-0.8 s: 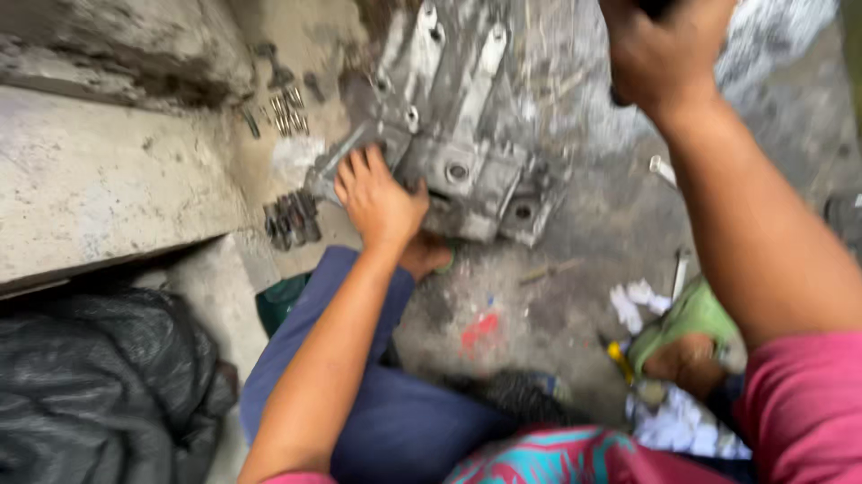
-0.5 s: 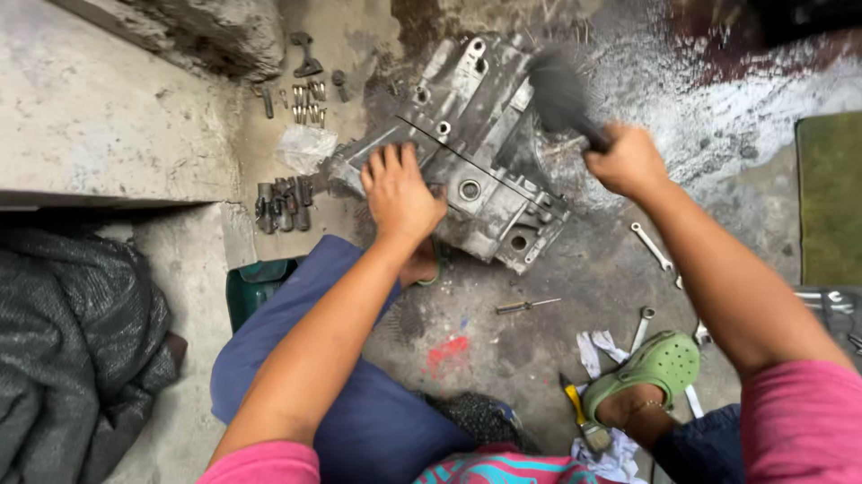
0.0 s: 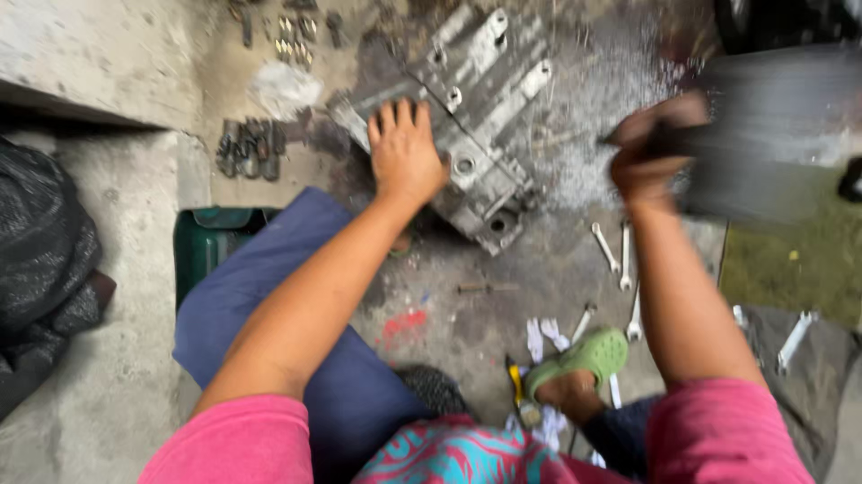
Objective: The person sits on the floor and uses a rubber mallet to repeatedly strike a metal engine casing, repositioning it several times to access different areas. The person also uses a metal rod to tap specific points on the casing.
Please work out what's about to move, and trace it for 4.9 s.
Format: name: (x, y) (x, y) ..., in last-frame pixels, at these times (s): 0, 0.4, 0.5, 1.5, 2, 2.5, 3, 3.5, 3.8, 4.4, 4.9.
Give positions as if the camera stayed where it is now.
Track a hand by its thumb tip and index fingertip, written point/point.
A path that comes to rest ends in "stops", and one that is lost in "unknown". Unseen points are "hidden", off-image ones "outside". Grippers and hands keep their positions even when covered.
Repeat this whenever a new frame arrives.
black rubber mallet: (734, 138) (829, 144) (776, 197) (768, 72) outside (528, 78) (521, 184) (515, 185) (526, 105) (526, 170) (486, 222)
silver metal engine casing: (451, 124) (458, 124) (459, 127) (462, 125) (459, 124) (465, 126) (459, 108) (457, 113) (460, 127) (456, 121) (456, 114)
left hand: (442, 155)/(422, 103) (447, 154)/(427, 100) (450, 157)/(430, 105) (442, 156)/(422, 98) (450, 151)/(424, 96) (462, 147)/(433, 103) (447, 142)/(397, 95) (437, 157)/(406, 111) (439, 164)/(404, 122) (434, 200)/(408, 141) (419, 202)/(410, 138)
right hand: (627, 117)/(638, 103) (693, 109)/(705, 115) (670, 121)/(681, 123) (726, 84)/(726, 101) (596, 74)/(611, 63) (551, 97)/(562, 89) (534, 141)/(547, 146) (550, 167)/(560, 158) (545, 125)/(557, 116) (545, 139)/(554, 140) (522, 166)/(532, 167)

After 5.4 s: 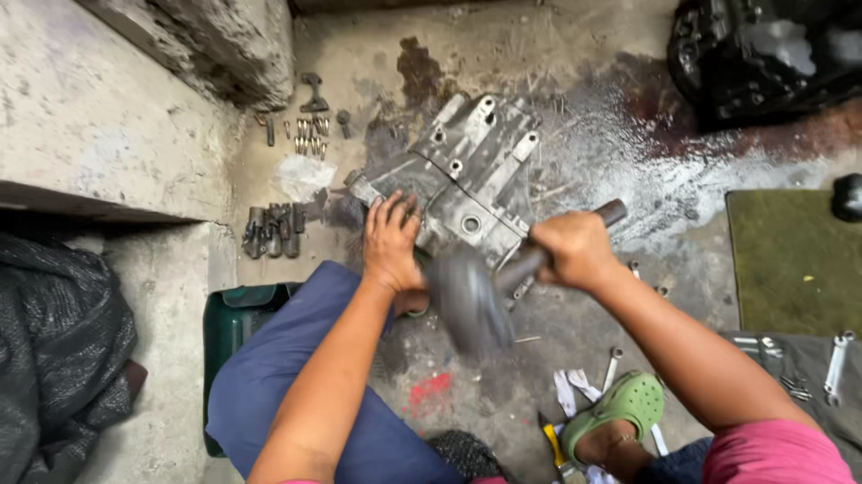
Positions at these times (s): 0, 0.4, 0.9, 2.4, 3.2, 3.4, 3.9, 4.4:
black rubber mallet: (505, 278) (504, 205) (590, 286) (690, 216) (556, 269) (562, 238) (562, 287) (750, 314)
left hand: (438, 267)/(418, 209) (434, 258)/(414, 204) (440, 216)/(414, 193) (424, 212)/(404, 190) (406, 200)/(386, 176) (409, 202)/(389, 178) (400, 190)/(377, 164) (376, 183)/(349, 151)
right hand: (543, 248)/(544, 239) (543, 208)/(548, 193) (617, 294)/(626, 285) (671, 212)/(671, 218) (543, 275)/(549, 268) (560, 268)/(564, 264) (545, 306)/(552, 316) (721, 317)/(696, 299)

